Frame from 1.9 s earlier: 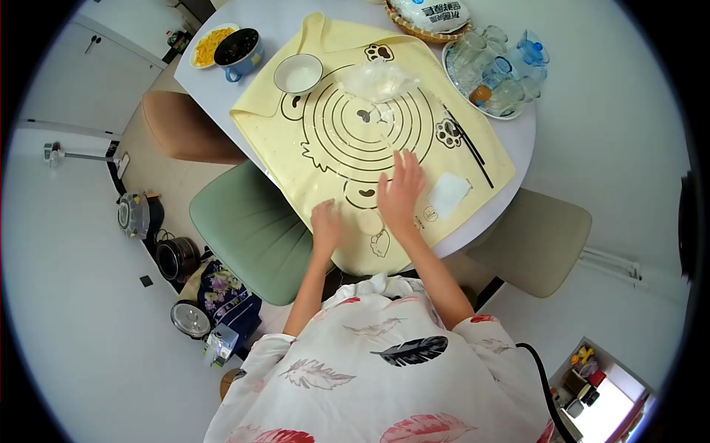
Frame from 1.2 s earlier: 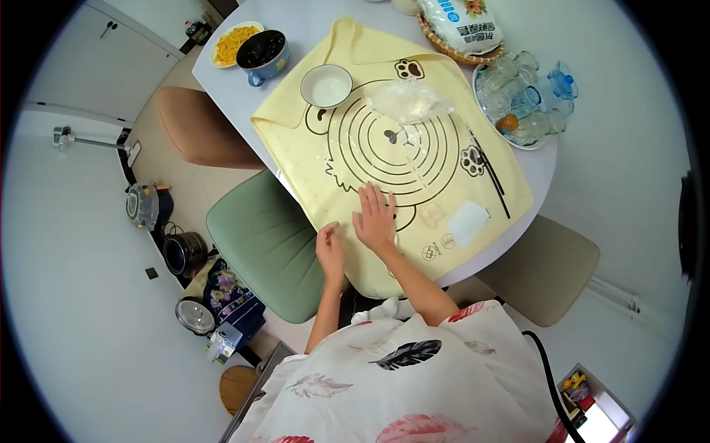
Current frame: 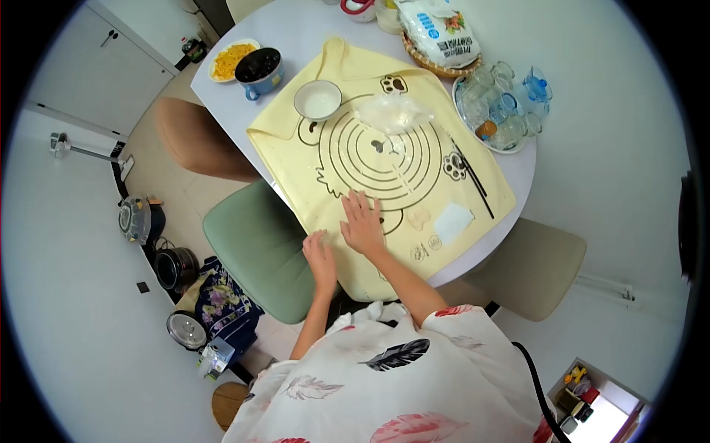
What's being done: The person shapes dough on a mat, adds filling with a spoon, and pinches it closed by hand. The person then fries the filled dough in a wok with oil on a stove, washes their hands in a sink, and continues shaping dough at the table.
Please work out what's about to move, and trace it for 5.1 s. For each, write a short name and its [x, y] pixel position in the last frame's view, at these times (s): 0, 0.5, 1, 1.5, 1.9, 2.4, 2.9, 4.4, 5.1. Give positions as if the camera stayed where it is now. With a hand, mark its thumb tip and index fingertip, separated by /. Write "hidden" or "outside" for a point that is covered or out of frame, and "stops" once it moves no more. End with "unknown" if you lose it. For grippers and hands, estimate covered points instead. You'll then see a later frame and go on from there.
flattened round dough piece: [362, 237] [365, 225] [354, 170] [358, 190] [338, 200] [331, 241] [367, 245] [410, 249] [466, 244]
clear plastic sugar container: [388, 16] [388, 16] [388, 16] [379, 20] [363, 22] [380, 69] [472, 163] [529, 191] [529, 191]
left hand: [324, 246]/[324, 232] [351, 201]/[374, 197] [337, 145]/[358, 137] [341, 164]/[361, 153] [322, 177]/[341, 168] [317, 223]/[333, 211] [363, 233]/[372, 228] [416, 244]/[414, 240] [454, 222]/[472, 216]
right hand: [343, 224]/[347, 200] [355, 193]/[356, 176] [381, 27]/[382, 23] [381, 20]/[381, 14] [374, 26]/[378, 18] [409, 73]/[413, 63] [474, 182]/[480, 175] [433, 223]/[435, 205] [477, 215]/[482, 192]

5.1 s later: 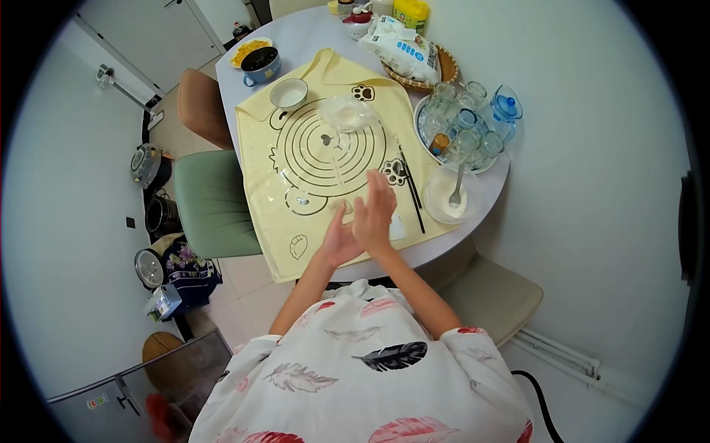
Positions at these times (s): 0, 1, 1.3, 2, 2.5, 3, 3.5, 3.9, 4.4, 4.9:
flattened round dough piece: [356, 230] [350, 209] [347, 215] [350, 208] [354, 210] [352, 205] [341, 214] [356, 217] [358, 216] [338, 216]
left hand: [341, 201]/[374, 207] [347, 210]/[347, 204] [340, 216]/[338, 210] [340, 203]/[342, 202] [338, 198]/[338, 205] [318, 196]/[349, 195] [339, 213]/[325, 185] [349, 206]/[349, 208] [343, 201]/[339, 207] [320, 201]/[355, 197]
right hand: [363, 197]/[372, 175] [356, 202]/[351, 203] [356, 208]/[355, 209] [355, 197]/[351, 201] [360, 196]/[363, 196] [360, 198]/[365, 194] [354, 219]/[361, 206] [357, 202]/[360, 202] [370, 196]/[371, 198] [340, 235]/[343, 222]

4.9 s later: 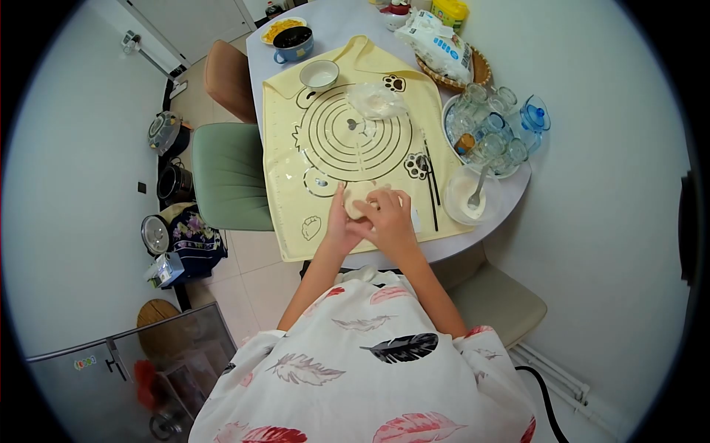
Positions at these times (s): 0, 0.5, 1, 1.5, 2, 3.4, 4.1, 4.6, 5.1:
flattened round dough piece: [358, 199] [370, 204] [371, 205] [359, 197] [363, 191] [376, 204] [357, 197] [375, 204] [361, 192]
left hand: [342, 183]/[377, 183] [357, 187]/[364, 183] [356, 184]/[354, 187] [338, 182]/[368, 186] [359, 196]/[369, 185] [362, 188]/[359, 190] [345, 185]/[364, 184] [364, 190]/[364, 189] [341, 183]/[348, 182]
right hand: [359, 219]/[364, 206] [374, 191]/[375, 195] [382, 188]/[382, 189] [363, 204]/[365, 192] [372, 196]/[379, 193] [389, 190]/[392, 186] [369, 220]/[377, 205] [387, 188]/[388, 191] [379, 195]/[384, 191]

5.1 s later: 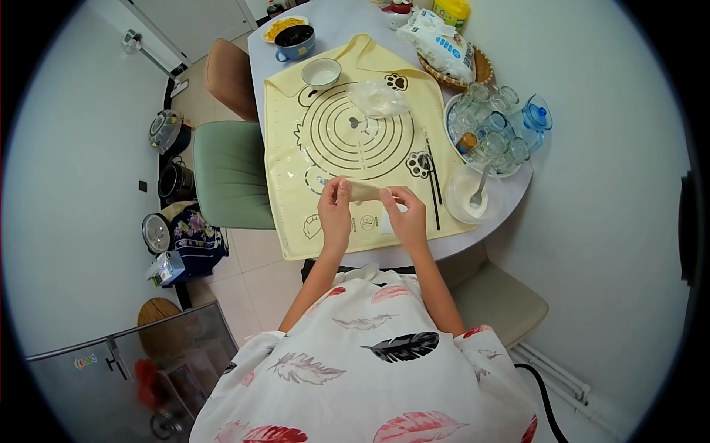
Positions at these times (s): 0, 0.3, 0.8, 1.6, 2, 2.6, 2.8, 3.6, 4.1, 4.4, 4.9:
flattened round dough piece: [364, 190] [371, 211] [376, 207] [373, 200] [348, 214] [311, 222] [312, 225] [312, 225] [312, 225] [322, 225] [324, 227]
left hand: [344, 181]/[350, 181] [369, 192]/[374, 191] [363, 187]/[363, 191] [354, 184]/[365, 182] [341, 211]/[338, 203] [281, 233]/[280, 225] [294, 234]/[295, 226] [280, 234]/[282, 225] [277, 232]/[279, 225] [279, 232]/[282, 224] [316, 228]/[315, 211]
right hand: [382, 193]/[387, 190] [370, 206]/[372, 194] [383, 190]/[384, 188] [381, 203]/[384, 196] [355, 214]/[359, 203] [291, 216]/[291, 191] [296, 202]/[299, 183] [294, 186]/[301, 161] [303, 200]/[307, 176] [309, 219]/[308, 194] [333, 225]/[331, 208]

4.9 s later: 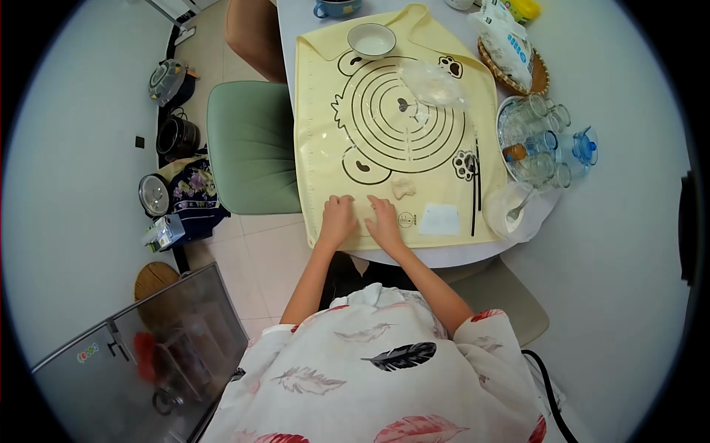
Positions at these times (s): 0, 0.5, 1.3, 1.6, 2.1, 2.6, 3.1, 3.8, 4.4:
left hand: [350, 218]/[351, 201] [356, 219]/[356, 206] [331, 235]/[340, 225] [306, 237]/[311, 227] [310, 226]/[318, 217] [311, 233]/[318, 226] [319, 227]/[328, 220] [322, 223]/[328, 216] [352, 217]/[360, 194]
right hand: [371, 219]/[371, 200] [364, 219]/[365, 211] [376, 236]/[369, 220] [332, 192]/[336, 165] [336, 179]/[344, 152] [340, 207]/[346, 181] [332, 191]/[338, 165] [356, 199]/[364, 174] [365, 217]/[373, 203]

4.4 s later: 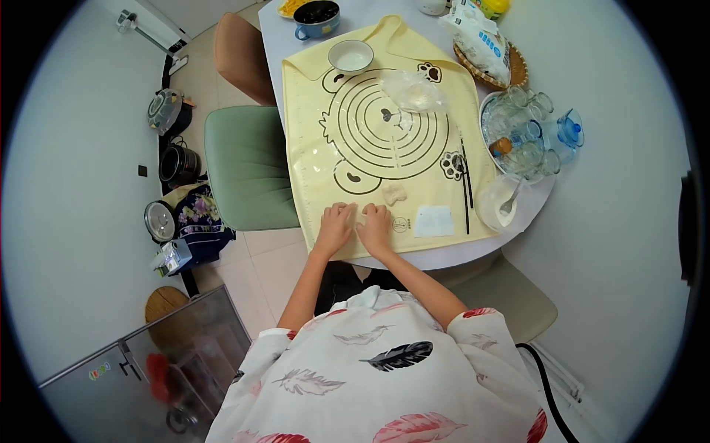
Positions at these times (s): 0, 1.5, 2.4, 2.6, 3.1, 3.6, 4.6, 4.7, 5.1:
flattened round dough piece: [357, 220] [387, 222] [449, 222] [452, 224] [458, 227] [452, 228] [453, 224] [451, 223] [460, 215]
metal spoon: [513, 197] [513, 197] [515, 199] [510, 198] [515, 195] [511, 217] [504, 209] [507, 210] [492, 213]
left hand: [347, 227]/[352, 204] [377, 191]/[409, 183] [442, 191]/[469, 198] [448, 194]/[471, 210] [456, 201]/[475, 210] [449, 201]/[472, 208] [447, 196]/[472, 196] [446, 195]/[470, 195] [456, 188]/[478, 187]
right hand: [360, 225]/[366, 211] [404, 255]/[399, 233] [524, 191]/[535, 184] [516, 193]/[525, 183] [514, 200]/[519, 198] [523, 218]/[525, 218] [520, 220]/[517, 224] [522, 221]/[520, 225] [518, 227]/[512, 226]

